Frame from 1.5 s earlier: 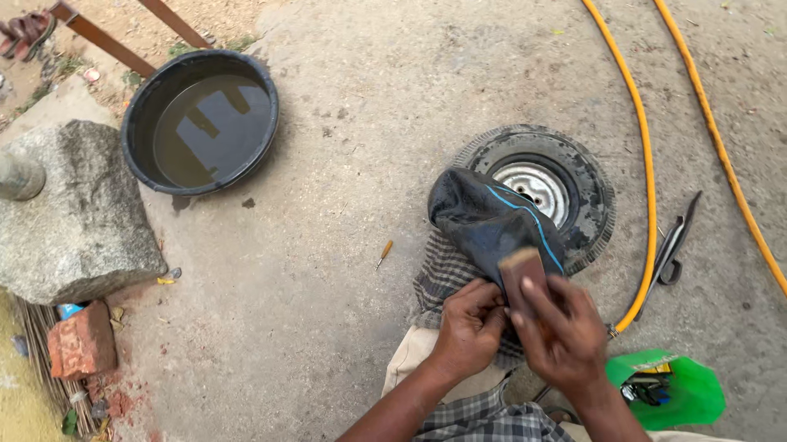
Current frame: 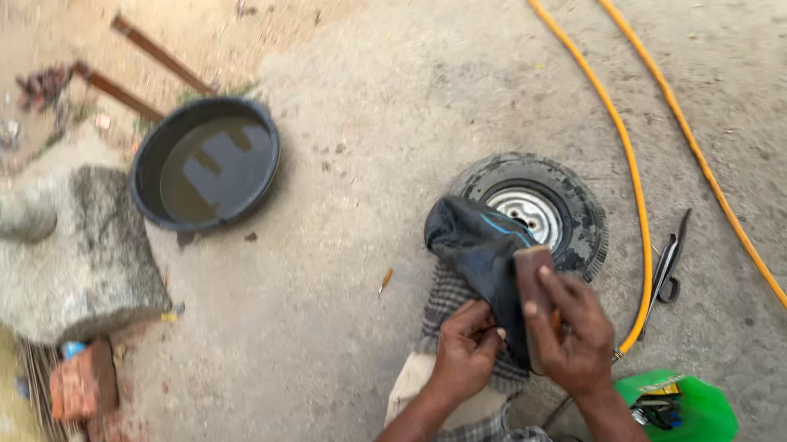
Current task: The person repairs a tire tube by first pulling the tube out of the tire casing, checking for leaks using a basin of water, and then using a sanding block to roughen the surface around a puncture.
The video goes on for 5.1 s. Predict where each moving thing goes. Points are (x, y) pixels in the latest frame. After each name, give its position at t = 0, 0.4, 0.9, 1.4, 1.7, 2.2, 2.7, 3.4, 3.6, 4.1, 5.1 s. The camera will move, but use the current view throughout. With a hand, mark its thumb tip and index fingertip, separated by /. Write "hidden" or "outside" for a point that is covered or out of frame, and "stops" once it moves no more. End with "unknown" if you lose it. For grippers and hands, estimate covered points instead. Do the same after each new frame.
brown sanding block: (537, 295) (568, 288) (521, 340) (531, 314) (528, 324) (531, 295) (530, 265) (524, 302) (551, 313) (523, 328) (525, 306)
black inner tube with blue stripes: (484, 258) (493, 269) (503, 264) (501, 258) (506, 249) (499, 245) (484, 252) (487, 252) (489, 263) (494, 252) (494, 245)
left hand: (497, 327)/(494, 326) (494, 325)/(495, 309) (498, 329)/(504, 320) (499, 329)/(503, 319) (502, 328)/(508, 305) (505, 324)/(513, 303) (502, 324)/(505, 307) (497, 328)/(497, 324) (500, 325)/(496, 323) (500, 328)/(500, 320) (495, 317)/(498, 302)
right hand: (515, 290)/(526, 256) (556, 285)/(575, 253) (514, 342)/(529, 299) (523, 325)/(536, 287) (530, 320)/(544, 284) (526, 314)/(537, 278) (523, 297)/(537, 263) (517, 321)/(532, 286) (527, 311)/(546, 275) (518, 325)/(535, 286) (525, 329)/(536, 293)

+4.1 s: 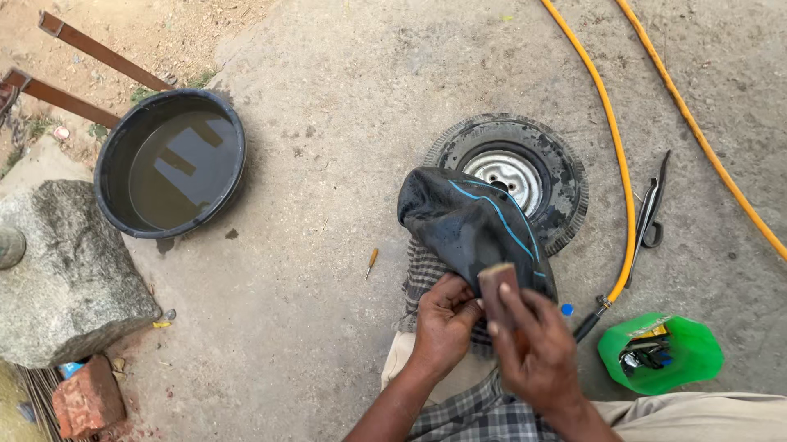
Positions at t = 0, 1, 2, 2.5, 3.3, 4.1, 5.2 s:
brown sanding block: (504, 307) (506, 284) (473, 245) (492, 233) (512, 275) (523, 273) (499, 222)
black inner tube with blue stripes: (473, 232) (471, 225) (444, 218) (450, 239) (460, 241) stops
left hand: (485, 308)/(484, 300) (477, 298)/(479, 282) (475, 300)/(476, 279) (472, 301)/(470, 278) (473, 304)/(468, 283) (477, 297)/(475, 291) (481, 300)/(477, 288)
right hand: (499, 305)/(512, 264) (507, 307)/(516, 270) (483, 278)/(486, 241) (486, 270)/(493, 232) (506, 311)/(519, 273) (498, 279)/(516, 237) (497, 269)/(503, 231)

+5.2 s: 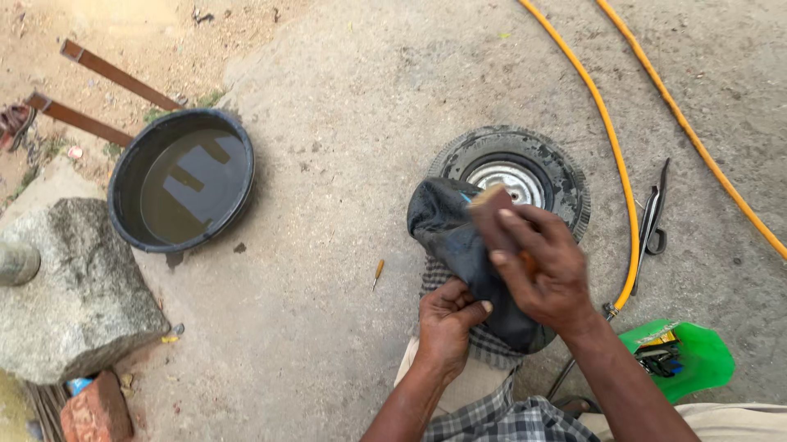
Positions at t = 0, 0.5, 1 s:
brown sanding block: (504, 230) (529, 247) (494, 275)
right hand: (504, 274)/(508, 237) (506, 269)/(510, 231) (499, 290)/(500, 254)

